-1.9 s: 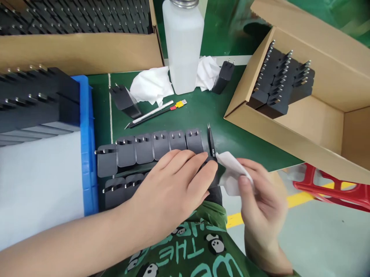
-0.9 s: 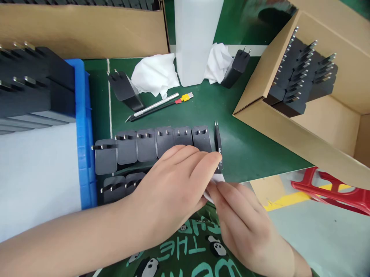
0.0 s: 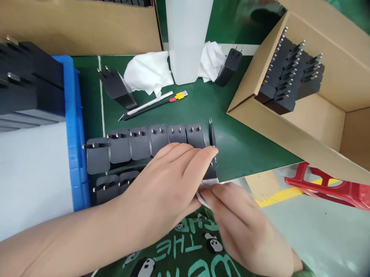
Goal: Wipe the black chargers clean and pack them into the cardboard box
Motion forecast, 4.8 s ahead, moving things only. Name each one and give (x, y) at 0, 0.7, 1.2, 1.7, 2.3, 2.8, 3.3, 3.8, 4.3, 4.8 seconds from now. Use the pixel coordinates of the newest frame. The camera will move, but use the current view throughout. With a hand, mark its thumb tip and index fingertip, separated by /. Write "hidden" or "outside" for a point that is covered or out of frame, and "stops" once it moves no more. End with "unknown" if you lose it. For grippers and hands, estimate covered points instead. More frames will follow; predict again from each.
white wiping cloth: (206, 191) (188, 187) outside (251, 148) (237, 136) outside outside outside (232, 39) (278, 68)
white dispenser bottle with metal cap: (187, 35) (187, 35) (187, 35) (187, 35) (187, 35) (187, 35) (186, 27) (185, 19) (183, 10) (171, 10)
bunch of three black chargers: (207, 172) (188, 178) stops
left hand: (197, 180)/(215, 156) (104, 211)/(94, 188) (94, 219)/(84, 209) (90, 196)/(75, 143) (65, 160)/(45, 111) (149, 83)/(136, 23) outside (205, 12)/outside (186, 22)/(178, 6) unknown
right hand: (222, 203)/(201, 191) (190, 205)/(179, 187) outside/(113, 266) (260, 149)/(255, 145) (247, 140)/(240, 119) outside outside unknown

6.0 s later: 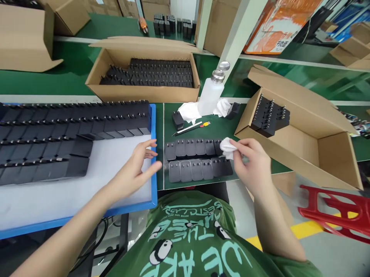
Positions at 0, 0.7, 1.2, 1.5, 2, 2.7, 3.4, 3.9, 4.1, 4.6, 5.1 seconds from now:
white wiping cloth: (228, 148) (185, 168) (222, 169) (189, 176) (245, 101) (258, 108) (290, 123) (291, 131) (275, 129) (284, 137) (286, 128)
single black charger: (233, 111) (233, 111) (233, 111) (233, 111) (233, 111) (235, 106) (278, 112) (273, 121) (271, 128) (274, 125) (265, 122)
bunch of three black chargers: (186, 171) (186, 171) (183, 173) (178, 171) stops
left hand: (161, 164)/(157, 142) (158, 158)/(163, 140) (166, 186)/(164, 169) (170, 181)/(175, 164) (234, 126)/(230, 111) (241, 107)/(238, 102) (266, 135)/(305, 85) (259, 142)/(303, 89) (260, 144)/(306, 95) (261, 143)/(309, 90) (263, 141)/(295, 95)
right hand: (233, 153)/(220, 147) (195, 167)/(186, 173) (220, 181)/(219, 165) (189, 191)/(180, 181) (246, 99)/(244, 96) (230, 111)/(230, 107) (306, 135)/(306, 117) (303, 145)/(305, 138) (290, 143)/(278, 130) (302, 151)/(299, 140) (295, 145)/(308, 125)

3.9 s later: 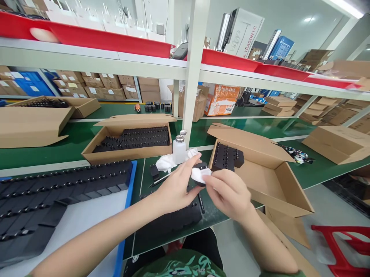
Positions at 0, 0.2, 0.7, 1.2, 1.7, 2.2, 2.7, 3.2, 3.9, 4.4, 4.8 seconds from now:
white wiping cloth: (200, 175) (197, 174) (201, 179) (206, 173) (228, 179) (217, 199) (240, 205) (210, 220) (188, 222) (159, 228) (191, 217)
single black charger: (200, 169) (199, 174) (201, 171) (201, 169) (207, 179) (211, 186) (201, 161) stops
bunch of three black chargers: (153, 232) (153, 232) (153, 232) (153, 232) (153, 232) (153, 232) (153, 232) (153, 232) (157, 230) (155, 227) (158, 226)
left hand: (198, 184)/(201, 154) (198, 185)/(201, 157) (198, 184)/(200, 155) (203, 182)/(205, 154) (207, 189)/(209, 159) (208, 200)/(215, 168) (206, 161)/(205, 156) (150, 228)/(150, 197) (148, 235)/(149, 210) (145, 233)/(148, 211) (148, 235)/(149, 210)
right hand: (211, 182)/(203, 179) (208, 182)/(197, 176) (216, 186)/(202, 181) (219, 183)/(210, 170) (240, 186)/(230, 177) (216, 200)/(225, 201) (238, 202)/(244, 194) (212, 218)/(212, 212) (193, 225)/(185, 216) (157, 243)/(152, 232) (196, 229)/(184, 210)

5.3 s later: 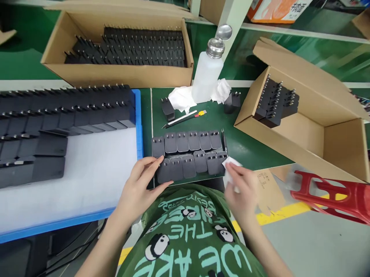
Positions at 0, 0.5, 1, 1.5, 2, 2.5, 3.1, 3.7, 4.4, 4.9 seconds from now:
white wiping cloth: (231, 171) (192, 185) (183, 183) (190, 182) (215, 188) (230, 151) (229, 154) (234, 161) (235, 139) (235, 139)
left hand: (167, 177)/(166, 157) (167, 177)/(165, 157) (166, 178)/(163, 158) (167, 178)/(163, 158) (167, 177)/(164, 157) (221, 187)/(230, 181) (227, 177)/(232, 173) (227, 181)/(231, 175) (193, 173)/(183, 154) (193, 176)/(178, 159)
right hand: (231, 182)/(223, 169) (208, 187)/(194, 180) (190, 189)/(176, 186) (194, 181)/(182, 175) (234, 181)/(223, 174) (243, 149)/(232, 149) (236, 148)/(225, 151) (244, 154)/(233, 153) (196, 175)/(200, 150) (196, 178)/(200, 154)

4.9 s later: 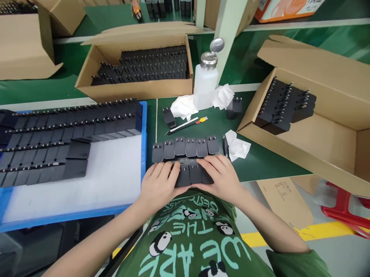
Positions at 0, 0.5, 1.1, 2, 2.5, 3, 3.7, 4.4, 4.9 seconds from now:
white wiping cloth: (237, 146) (237, 146) (237, 146) (191, 169) (190, 168) (240, 152) (244, 146) stops
bunch of three black chargers: (173, 175) (175, 174) (174, 174) (177, 174) (179, 174) (171, 176) (173, 175) (148, 196) (165, 192)
bunch of three black chargers: (206, 172) (209, 170) (207, 168) (213, 175) (213, 175) (213, 175) (206, 172) (216, 181) (334, 165)
left hand: (191, 182)/(177, 164) (193, 183)/(184, 161) (192, 183)/(184, 163) (196, 181)/(189, 167) (196, 181)/(190, 167) (182, 183)/(172, 159) (190, 184)/(181, 165) (117, 169)/(162, 170) (147, 166)/(181, 161)
right hand: (192, 184)/(198, 161) (195, 186)/(198, 169) (191, 181)/(193, 165) (200, 160)/(196, 176) (202, 156)/(196, 172) (251, 150)/(238, 155) (193, 184)/(195, 162) (234, 150)/(203, 157) outside/(308, 130)

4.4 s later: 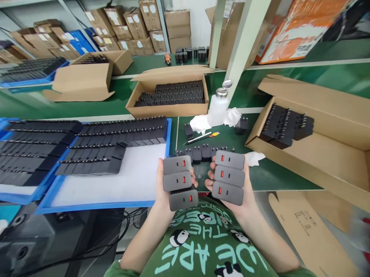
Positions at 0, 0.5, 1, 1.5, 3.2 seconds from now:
bunch of three black chargers: (179, 182) (191, 181) (226, 171) (242, 163) (317, 131)
bunch of three black chargers: (229, 177) (321, 166) (311, 148) (302, 143) (291, 144)
left hand: (163, 157)/(187, 165) (182, 157)/(201, 160) (219, 145)/(229, 156) (245, 141)/(234, 143) unknown
right hand: (242, 153)/(218, 159) outside/(300, 142) (301, 154)/(303, 138) (302, 155)/(303, 131) (314, 134)/(316, 126)

